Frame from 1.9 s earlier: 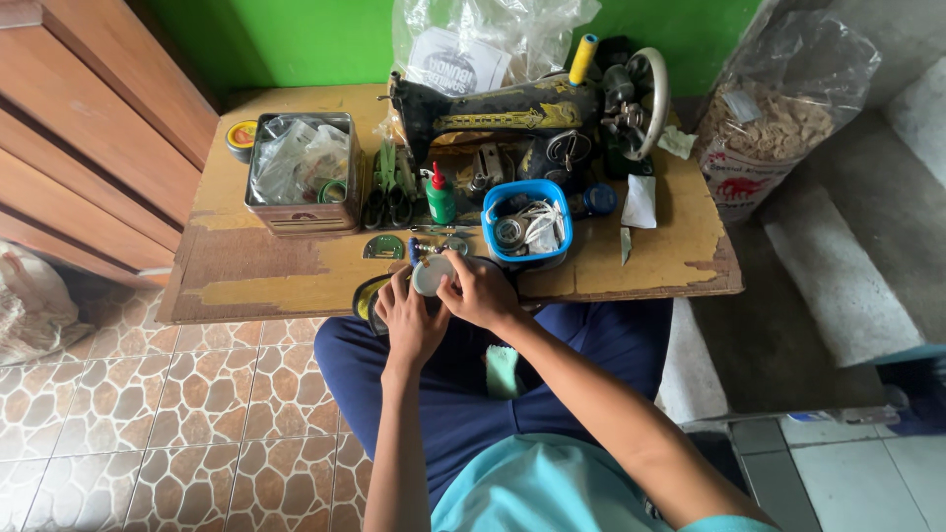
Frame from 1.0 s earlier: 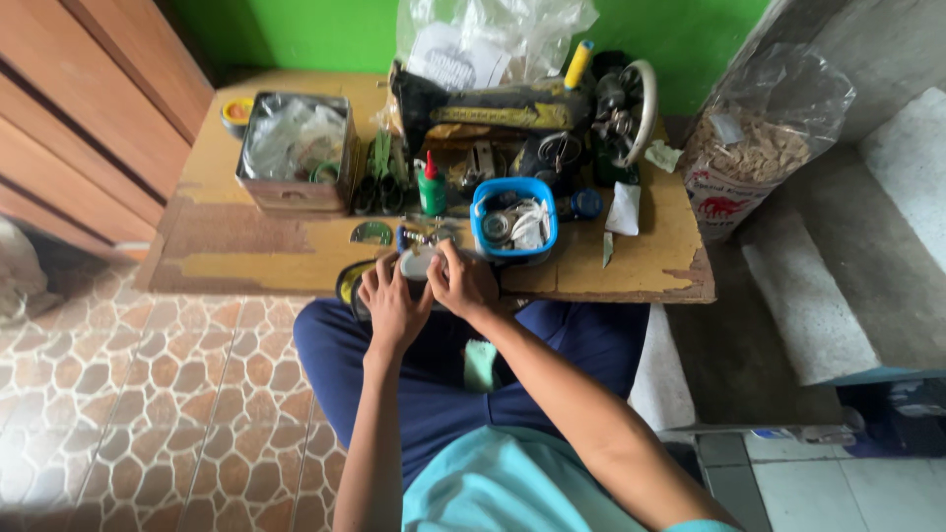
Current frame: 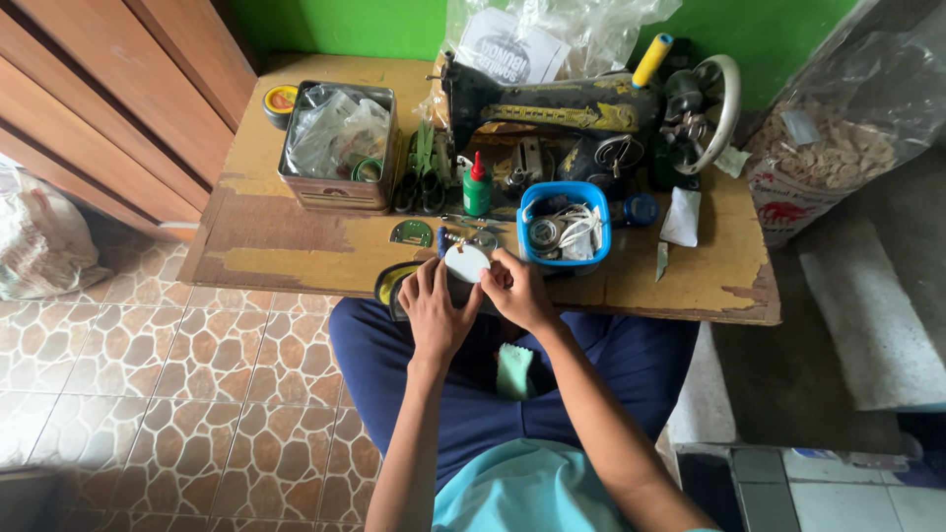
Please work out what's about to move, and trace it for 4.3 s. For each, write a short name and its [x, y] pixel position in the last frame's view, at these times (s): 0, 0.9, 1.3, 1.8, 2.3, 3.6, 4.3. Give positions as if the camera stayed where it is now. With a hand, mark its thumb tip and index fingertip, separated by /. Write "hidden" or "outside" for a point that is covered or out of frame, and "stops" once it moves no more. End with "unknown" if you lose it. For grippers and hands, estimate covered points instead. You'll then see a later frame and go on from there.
small round blue needle case: [466, 265] [473, 267] [466, 264] [460, 259] [460, 263] [579, 229] [592, 209]
left hand: [479, 288]/[442, 259] [459, 268]/[449, 251] [458, 273]/[453, 257] [445, 283]/[438, 261] [442, 285]/[435, 263] [552, 257]/[551, 223] [581, 231]/[572, 197]
right hand: [479, 272]/[484, 268] [489, 271]/[484, 253] [487, 271]/[479, 258] [483, 275]/[473, 261] [482, 276]/[475, 267] [603, 251]/[617, 219] [606, 247]/[623, 210]

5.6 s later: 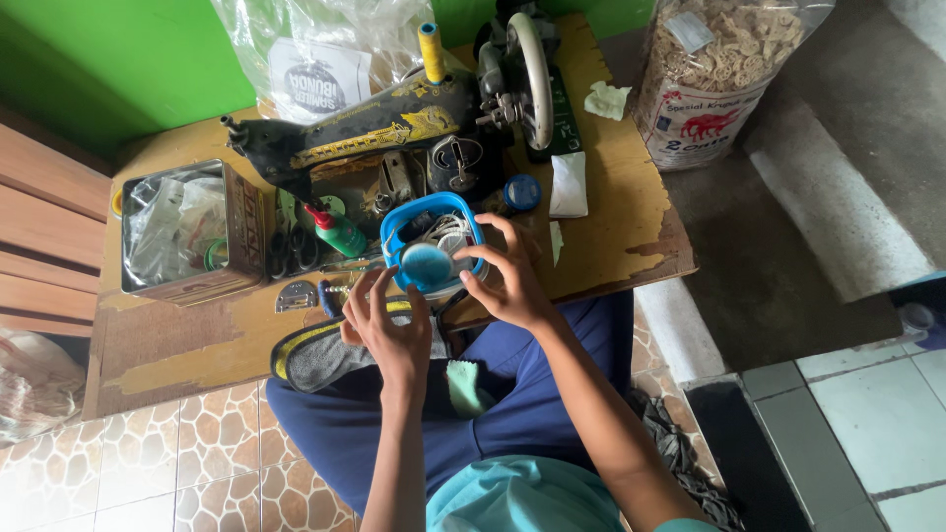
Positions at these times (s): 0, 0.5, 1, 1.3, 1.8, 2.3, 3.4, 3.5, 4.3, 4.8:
navy blue thread spool: [327, 299] [327, 299] [327, 299] [327, 299] [327, 299] [322, 300] [295, 309] [291, 312] [309, 320] [310, 317]
left hand: [414, 289]/[396, 268] [416, 288]/[407, 267] [414, 291]/[383, 272] [331, 311]/[300, 299] [338, 302]/[311, 302] [316, 303]/[304, 309] [293, 314]/[269, 311] [289, 316]/[265, 312] [308, 326]/[276, 326] [308, 324]/[276, 326]
right hand: [462, 277]/[460, 260] [460, 272]/[456, 259] [459, 273]/[459, 253] [463, 269]/[458, 265] [351, 324]/[345, 320] [349, 327]/[345, 323] [324, 326]/[287, 301] [326, 319]/[300, 288] [325, 311]/[307, 291] [319, 315]/[297, 283]

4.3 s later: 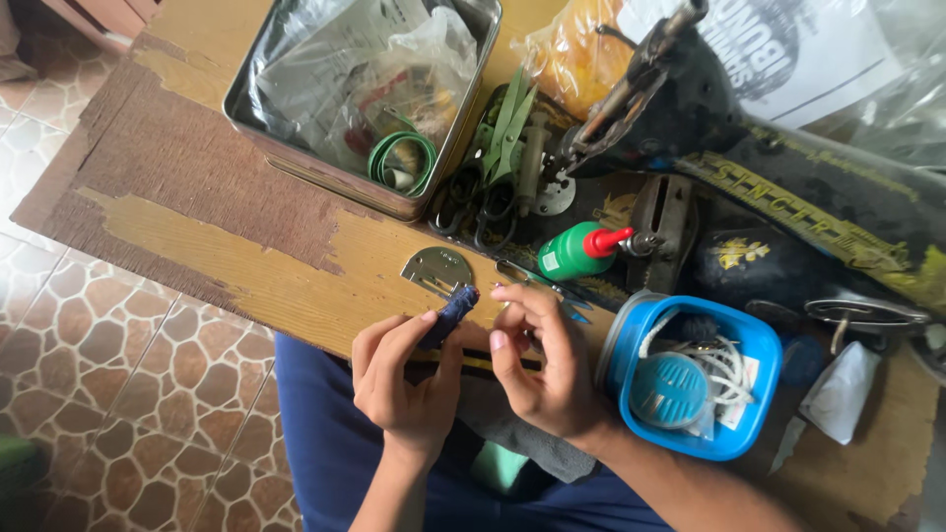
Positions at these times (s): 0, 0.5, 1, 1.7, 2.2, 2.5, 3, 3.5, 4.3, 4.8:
navy blue thread spool: [451, 313] [460, 321] [465, 327] [470, 334] [469, 322] [469, 325] [465, 315] [457, 317] [460, 310] [461, 309]
left hand: [453, 330]/[425, 317] [462, 337]/[434, 327] [462, 335]/[438, 329] [464, 339]/[426, 326] [465, 341]/[426, 325] [467, 337]/[446, 318] [475, 340]/[453, 310] stops
right hand: [497, 335]/[499, 295] [494, 345]/[503, 283] [497, 348]/[491, 302] [498, 352]/[509, 334] [500, 350]/[512, 335] [496, 350]/[503, 341] [493, 353]/[502, 341] [494, 350]/[499, 338] [490, 351]/[502, 327] [489, 348]/[490, 325]

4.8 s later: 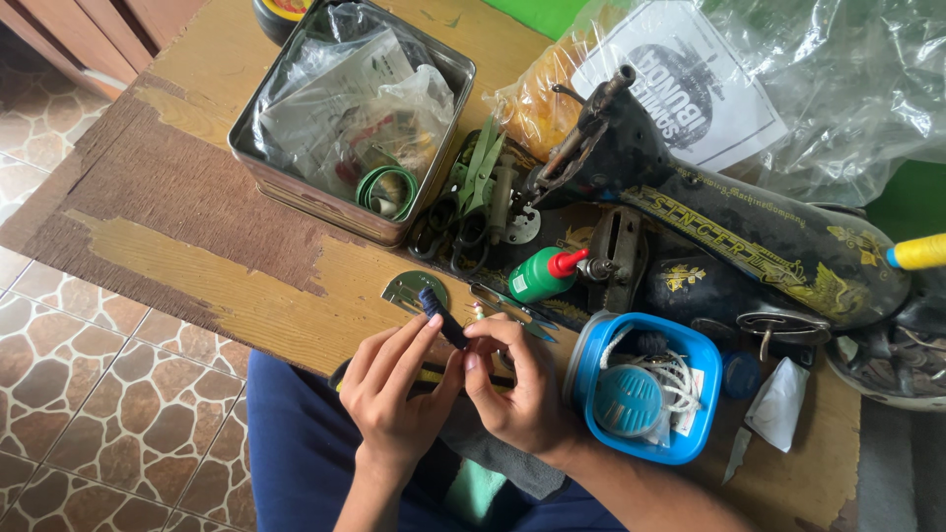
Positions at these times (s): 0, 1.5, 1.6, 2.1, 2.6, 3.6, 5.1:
navy blue thread spool: [443, 318] [450, 317] [450, 316] [449, 319] [444, 340] [431, 356] [450, 362]
left hand: [455, 350]/[435, 317] [434, 345]/[429, 316] [439, 347]/[428, 315] [438, 346]/[431, 325] [426, 348]/[425, 338] [427, 357]/[406, 349] [442, 366]/[417, 346]

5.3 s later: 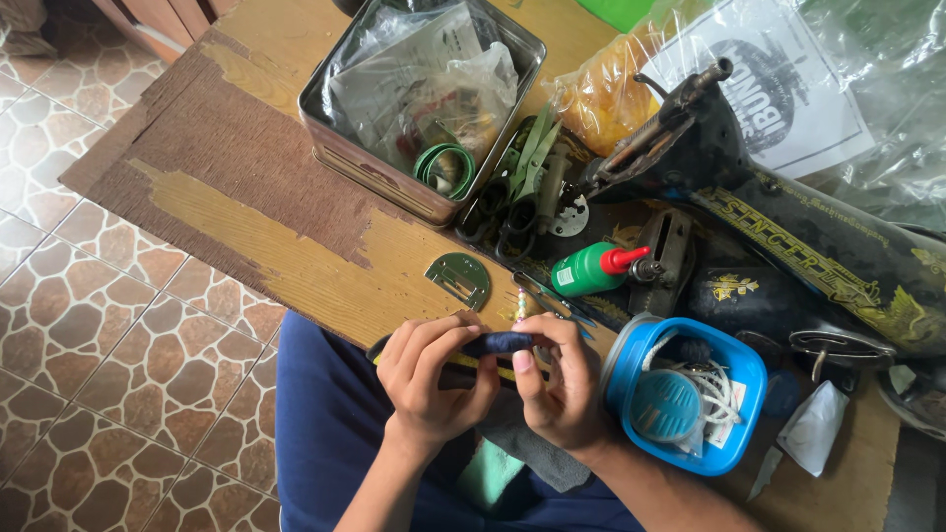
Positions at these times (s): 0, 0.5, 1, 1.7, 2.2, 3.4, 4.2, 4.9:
right hand: [518, 354]/[522, 327] [516, 359]/[521, 330] [515, 359]/[519, 332] [514, 362]/[520, 340] [512, 363]/[519, 343] [510, 358]/[515, 337] [506, 358]/[511, 339] [502, 358]/[504, 337]

